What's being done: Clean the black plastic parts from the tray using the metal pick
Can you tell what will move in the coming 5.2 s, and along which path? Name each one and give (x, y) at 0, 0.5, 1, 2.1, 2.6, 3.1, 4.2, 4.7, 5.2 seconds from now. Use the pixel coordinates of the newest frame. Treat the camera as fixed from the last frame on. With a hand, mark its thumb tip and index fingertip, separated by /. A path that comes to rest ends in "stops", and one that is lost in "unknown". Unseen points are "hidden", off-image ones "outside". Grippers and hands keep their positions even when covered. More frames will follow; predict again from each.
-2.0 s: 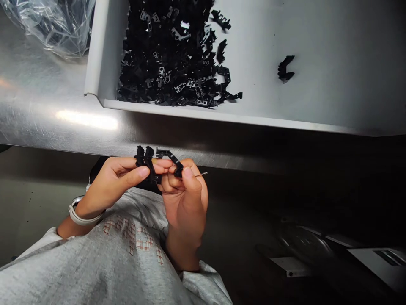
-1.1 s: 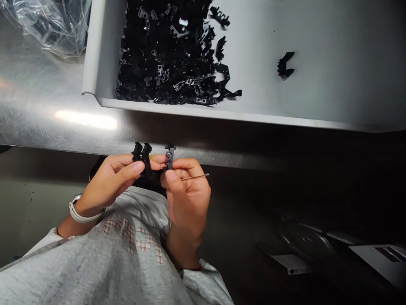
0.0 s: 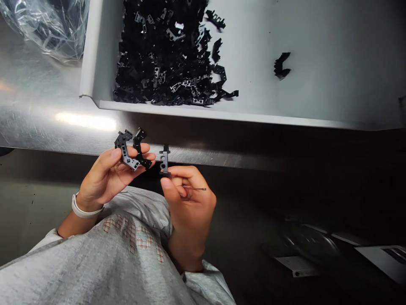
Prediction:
bunch of black plastic parts: (132, 150) (133, 152) (129, 152) (128, 150) (140, 159) (133, 151) (150, 155) (156, 153) (157, 151)
thin metal pick: (193, 188) (176, 178) (175, 178) (174, 177) (185, 173) (181, 167) hidden (174, 160) (178, 157)
left hand: (122, 145)/(130, 155) (126, 150)/(133, 159) (120, 149)/(127, 160) (118, 149)/(132, 157) (139, 162)/(148, 167) (131, 154)/(141, 157) (145, 162)/(146, 167) (149, 164)/(157, 154) (152, 165)/(159, 153)
right hand: (160, 175)/(162, 176) (182, 155)/(166, 171) (181, 158)/(163, 172) (169, 160)/(159, 178) (168, 160)/(156, 172) (159, 161)/(149, 172) (161, 160)/(154, 161) (164, 156)/(154, 163) (164, 156)/(154, 162)

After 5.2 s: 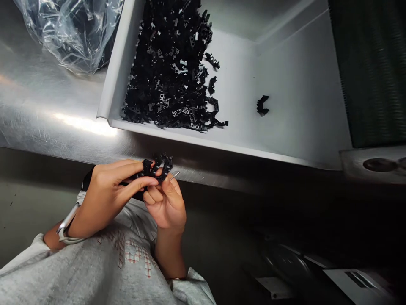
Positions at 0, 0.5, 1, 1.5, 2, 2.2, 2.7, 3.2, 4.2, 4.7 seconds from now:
bunch of black plastic parts: (157, 168) (160, 166) (161, 167) (173, 164) (176, 168) (176, 167) (177, 172) (161, 193) (164, 189) (167, 182)
thin metal pick: (175, 175) (177, 176) (180, 176) (187, 174) (190, 177) (190, 174) (190, 174) (185, 191) (176, 185) (180, 178)
left hand: (151, 180)/(159, 170) (154, 174)/(159, 163) (156, 176)/(154, 165) (155, 163)/(150, 162) (152, 177)/(152, 173) (153, 185)/(149, 182) (172, 180)/(158, 189) (152, 207)/(140, 202) (161, 197)/(142, 203) (167, 189)/(159, 181)
right hand: (164, 174)/(153, 177) (165, 172)/(157, 175) (166, 172)/(160, 174) (171, 169)/(168, 169) (175, 169)/(176, 171) (174, 168)/(175, 171) (181, 172)/(175, 174) (169, 192)/(162, 193) (170, 196)/(162, 199) (176, 186)/(168, 192)

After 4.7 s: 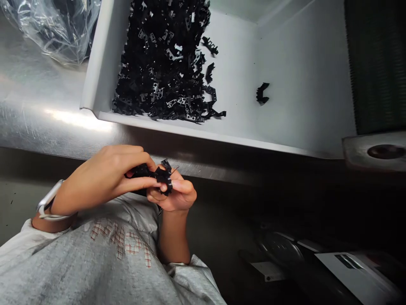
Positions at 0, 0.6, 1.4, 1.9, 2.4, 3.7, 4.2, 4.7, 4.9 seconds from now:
bunch of black plastic parts: (161, 176) (164, 167) (168, 172) (162, 173) (160, 170) (145, 174) (144, 169) (143, 165) (149, 170)
thin metal pick: (174, 171) (182, 172) (197, 183) (191, 188) (189, 187) (155, 198) (160, 199) (162, 223) (147, 234)
left hand: (161, 184)/(153, 175) (161, 164)/(149, 181) (152, 169)/(169, 166) (148, 165)/(164, 156) (143, 160)/(164, 154) (138, 155)/(163, 156) (138, 155)/(158, 149) (131, 149)/(156, 139) (135, 150)/(158, 141)
right hand: (170, 180)/(163, 186) (169, 171)/(164, 180) (175, 178)/(174, 181) (170, 183)/(166, 184) (169, 185)/(164, 188) (133, 190)/(136, 205) (145, 185)/(151, 208) (149, 201)/(137, 193) (146, 201)/(126, 192)

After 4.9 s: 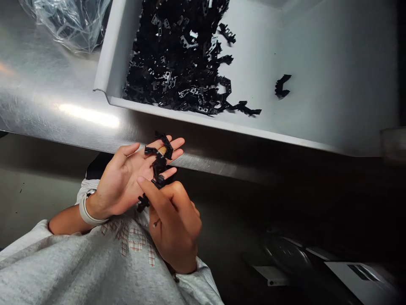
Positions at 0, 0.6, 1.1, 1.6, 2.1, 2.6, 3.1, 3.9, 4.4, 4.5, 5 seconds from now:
bunch of black plastic parts: (158, 161) (150, 159) (149, 156) (144, 156) (128, 154) (128, 155) (139, 159) (142, 158) (145, 170) (145, 170) (143, 153)
thin metal pick: (156, 223) (184, 215) (157, 214) (145, 223) (166, 211) (205, 161) (217, 162) (221, 203) (183, 194) (182, 195) (138, 219)
curved black plastic part: hidden hidden hidden hidden (172, 137) (205, 151) (217, 155) (196, 153) (168, 143) (164, 143) (151, 134)
left hand: (145, 140)/(169, 132) (145, 141)/(165, 133) (144, 140)/(164, 130) (143, 139)/(157, 125) (130, 133)/(131, 129) (130, 134)/(128, 130) (140, 141)/(159, 117) (135, 162)/(162, 125) (144, 151)/(176, 136) (145, 150)/(177, 135) (146, 145)/(159, 120)
right hand: (156, 191)/(135, 181) (161, 181)/(157, 172) (132, 188)/(139, 170) (132, 181)/(133, 174) (152, 172)/(150, 169) (200, 152)/(202, 153) (210, 155)/(213, 156) (198, 159)/(193, 153) (188, 161)/(162, 157) (185, 163)/(161, 157) (119, 184)/(133, 171)

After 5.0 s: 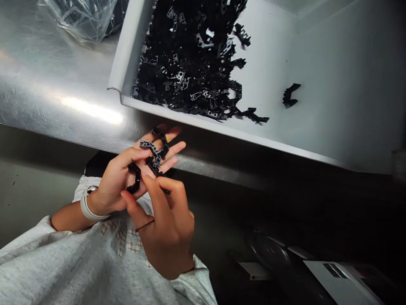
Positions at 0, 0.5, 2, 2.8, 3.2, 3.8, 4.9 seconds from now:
bunch of black plastic parts: (150, 157) (141, 159) (139, 168) (146, 158) stops
thin metal pick: (144, 226) (158, 233) (197, 213) (165, 206) (169, 207) (173, 222) (161, 238)
left hand: (154, 149)/(168, 122) (142, 135)/(144, 138) (151, 146)/(156, 156) (136, 141)/(154, 131) (142, 143)/(154, 131) (139, 138)/(155, 127) (145, 140)/(158, 116)
right hand: (124, 188)/(139, 175) (146, 187)/(147, 173) (167, 177)/(174, 172) (145, 177)/(149, 164) (145, 178)/(153, 165) (150, 181)/(152, 171) (146, 194)/(142, 183)

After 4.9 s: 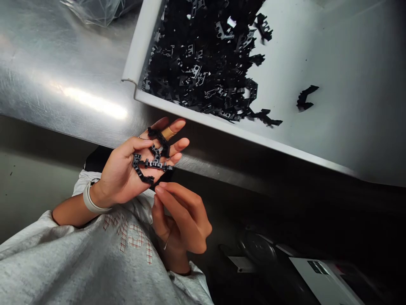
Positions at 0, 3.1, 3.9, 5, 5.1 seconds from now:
thin metal pick: (167, 241) hidden (159, 244) (193, 241) (207, 238)
right hand: (151, 195)/(148, 184) (184, 190)/(180, 190) (160, 220)/(149, 213) (188, 208)/(177, 204) (197, 202)/(187, 200)

